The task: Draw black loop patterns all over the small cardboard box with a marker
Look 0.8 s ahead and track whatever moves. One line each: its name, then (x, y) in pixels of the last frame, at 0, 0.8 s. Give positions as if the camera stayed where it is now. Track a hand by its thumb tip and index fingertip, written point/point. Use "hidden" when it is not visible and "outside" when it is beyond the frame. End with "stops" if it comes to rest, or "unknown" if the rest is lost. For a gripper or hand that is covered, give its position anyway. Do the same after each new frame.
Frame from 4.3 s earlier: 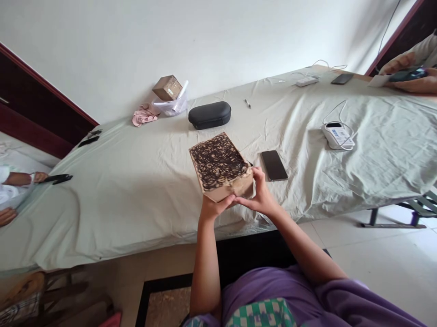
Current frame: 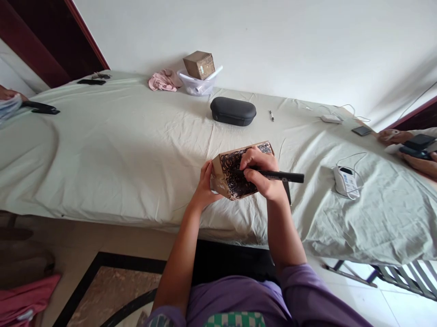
small cardboard box with black loop patterns: (239, 171) (228, 156)
black marker pen: (277, 175) (314, 183)
right hand: (245, 172)/(244, 176) (295, 165)/(297, 171)

